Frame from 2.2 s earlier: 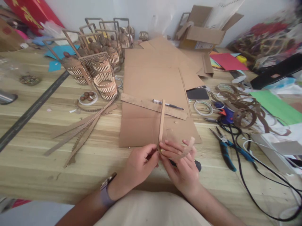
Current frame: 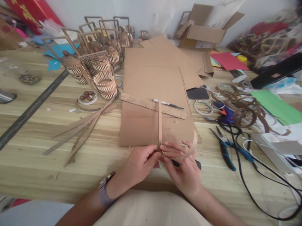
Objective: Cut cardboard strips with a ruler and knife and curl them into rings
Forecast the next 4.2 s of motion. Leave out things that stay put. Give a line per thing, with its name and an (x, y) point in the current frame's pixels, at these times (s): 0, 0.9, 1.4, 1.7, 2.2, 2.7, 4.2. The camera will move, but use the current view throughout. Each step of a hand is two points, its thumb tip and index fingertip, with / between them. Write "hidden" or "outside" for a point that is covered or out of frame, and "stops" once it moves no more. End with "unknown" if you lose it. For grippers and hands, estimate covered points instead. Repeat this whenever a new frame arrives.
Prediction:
left hand: (161, 153)/(160, 160) (162, 154)/(160, 162) (160, 153)/(161, 164) (160, 156)/(160, 167) (161, 154)/(157, 164) (159, 153)/(157, 164) (163, 157)/(160, 167)

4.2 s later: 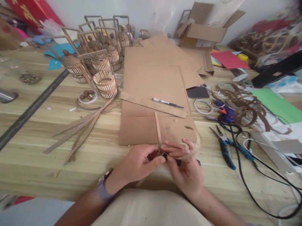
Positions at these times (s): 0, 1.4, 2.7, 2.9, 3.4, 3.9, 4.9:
narrow cardboard strip with curling layer: (160, 144) (161, 142) (161, 147) (161, 149) (163, 149) (165, 153) (163, 148)
right hand: (169, 153)/(168, 157) (165, 150)/(164, 153) (164, 152)/(161, 151) (165, 152)/(162, 152) (166, 155)/(165, 157) (170, 154)/(168, 158) (167, 156)/(164, 157)

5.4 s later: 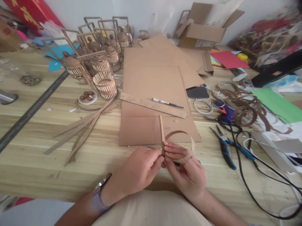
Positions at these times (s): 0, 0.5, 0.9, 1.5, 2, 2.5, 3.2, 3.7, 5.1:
left hand: (161, 156)/(158, 169) (161, 154)/(160, 166) (163, 154)/(157, 165) (163, 155)/(158, 166) (160, 154)/(159, 166) (159, 151)/(157, 162) (161, 152)/(158, 163) (159, 153)/(157, 166) (157, 154)/(154, 163)

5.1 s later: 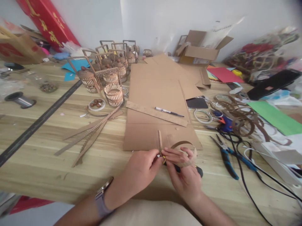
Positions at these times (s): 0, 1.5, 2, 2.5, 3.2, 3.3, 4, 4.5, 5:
left hand: (160, 158)/(157, 167) (161, 153)/(159, 163) (160, 158)/(161, 169) (160, 155)/(157, 165) (162, 154)/(159, 162) (162, 153)/(159, 162) (162, 154)/(159, 164) (162, 155)/(158, 166) (159, 150)/(158, 160)
right hand: (168, 159)/(164, 161) (165, 156)/(162, 154) (169, 156)/(164, 153) (165, 156)/(162, 153) (167, 156)/(165, 157) (167, 156)/(164, 156) (163, 156)/(164, 151) (166, 156)/(164, 154) (166, 156)/(165, 148)

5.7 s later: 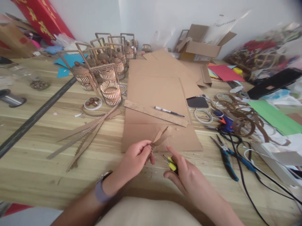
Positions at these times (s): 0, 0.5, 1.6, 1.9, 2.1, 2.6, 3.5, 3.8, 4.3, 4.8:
narrow cardboard strip with curling layer: (156, 143) (157, 143) (159, 142) (159, 142) (160, 144) (160, 142) (158, 143) (155, 141) (161, 146) (161, 146)
black and yellow utility knife: (176, 168) (174, 168) (170, 164) (170, 163) (171, 163) (173, 160) (171, 160) (179, 169) (175, 176) (175, 176)
left hand: (152, 145)/(155, 151) (152, 146)/(156, 150) (154, 147)/(160, 151) (156, 147)/(161, 155) (157, 147)/(162, 154) (157, 148)/(160, 156) (156, 151)/(160, 159) (153, 147)/(155, 152) (158, 155)/(162, 157) (162, 156)/(166, 154)
right hand: (169, 167)/(166, 150) (165, 164)/(162, 155) (164, 161)/(155, 148) (163, 159)/(155, 147) (163, 159)/(154, 146) (166, 158)/(158, 147) (166, 158)/(156, 147) (169, 167)/(164, 147) (165, 155)/(163, 146) (164, 155)/(159, 152)

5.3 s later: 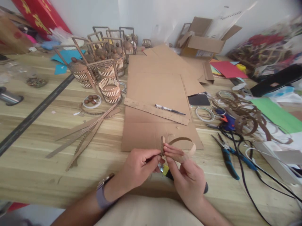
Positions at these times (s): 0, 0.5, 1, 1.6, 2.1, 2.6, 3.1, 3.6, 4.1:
narrow cardboard strip with curling layer: (163, 149) (161, 149) (163, 152) (162, 150) (161, 151) (163, 153) (163, 151) (167, 157) (165, 158)
left hand: (160, 156)/(162, 168) (161, 155)/(161, 164) (161, 157)/(163, 168) (162, 156)/(163, 166) (162, 156)/(165, 162) (161, 157)/(164, 167) (161, 154)/(158, 166) (161, 156)/(158, 169) (162, 156)/(163, 164)

